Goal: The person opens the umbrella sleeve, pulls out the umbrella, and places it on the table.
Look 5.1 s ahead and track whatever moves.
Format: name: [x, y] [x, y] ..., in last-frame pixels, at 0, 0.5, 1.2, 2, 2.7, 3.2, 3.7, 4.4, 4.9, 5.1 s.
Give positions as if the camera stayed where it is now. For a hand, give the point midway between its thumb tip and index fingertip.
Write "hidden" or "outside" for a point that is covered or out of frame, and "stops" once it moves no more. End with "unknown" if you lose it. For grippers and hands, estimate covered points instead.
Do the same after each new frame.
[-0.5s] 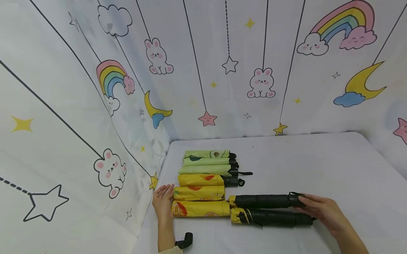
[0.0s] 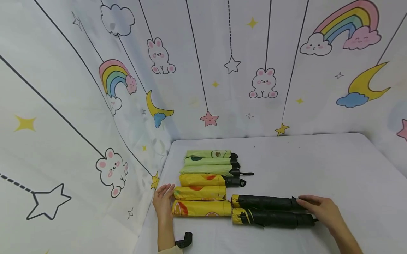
left hand: [169, 187] [169, 185] [171, 180] [175, 177] [177, 174] stops
right hand: [301, 198] [298, 193] [279, 182] [260, 178] [252, 176] [243, 178] [240, 180] [237, 180] stops

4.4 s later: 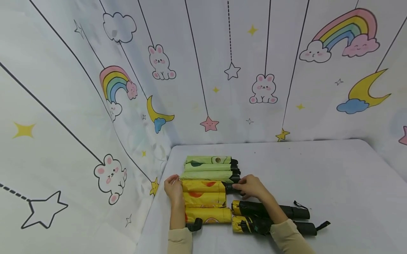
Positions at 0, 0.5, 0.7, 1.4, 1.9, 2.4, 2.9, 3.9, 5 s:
right hand: [237, 186] [237, 185] [237, 184] [235, 178] [235, 178] [235, 178] [235, 179] [238, 180] [242, 181]

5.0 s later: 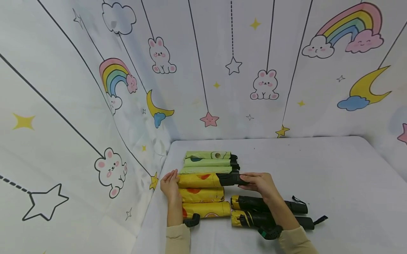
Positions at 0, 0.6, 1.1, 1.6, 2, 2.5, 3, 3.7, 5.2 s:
black and yellow folded umbrella: [229, 179] [231, 180] [233, 181] [235, 182] [237, 182] [238, 182] [239, 182] [241, 183] [248, 185]
right hand: [242, 176] [245, 177] [248, 178] [252, 179] [255, 179] [257, 180] [259, 180] [263, 181] [275, 185]

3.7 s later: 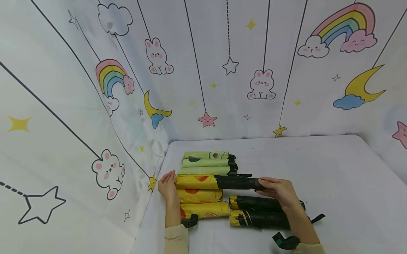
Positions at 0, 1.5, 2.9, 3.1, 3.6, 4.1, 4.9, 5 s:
black and yellow folded umbrella: [239, 183] [246, 184] [252, 184] [253, 184] [256, 184] [260, 186] [262, 191] [262, 190]
right hand: [260, 181] [273, 184] [282, 186] [283, 186] [289, 187] [292, 188] [294, 192] [295, 191]

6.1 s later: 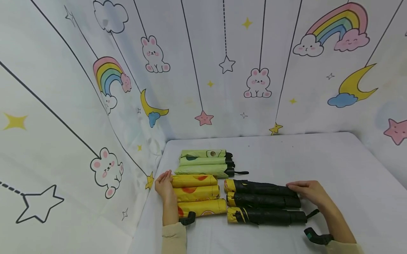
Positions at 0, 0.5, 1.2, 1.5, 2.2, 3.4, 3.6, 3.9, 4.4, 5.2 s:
left hand: [169, 175] [167, 173] [169, 167] [171, 166] [174, 164] [178, 166] [177, 167] stops
right hand: [291, 186] [295, 182] [274, 171] [264, 170] [246, 169] [232, 172] [233, 172] [233, 172] [231, 171] [229, 169]

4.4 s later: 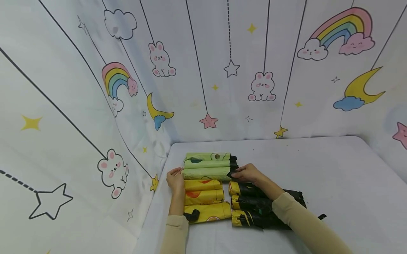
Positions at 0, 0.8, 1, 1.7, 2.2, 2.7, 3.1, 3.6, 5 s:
right hand: [235, 174] [233, 172] [233, 171] [235, 171] [238, 171] [240, 171] [243, 171] [245, 171] [252, 171]

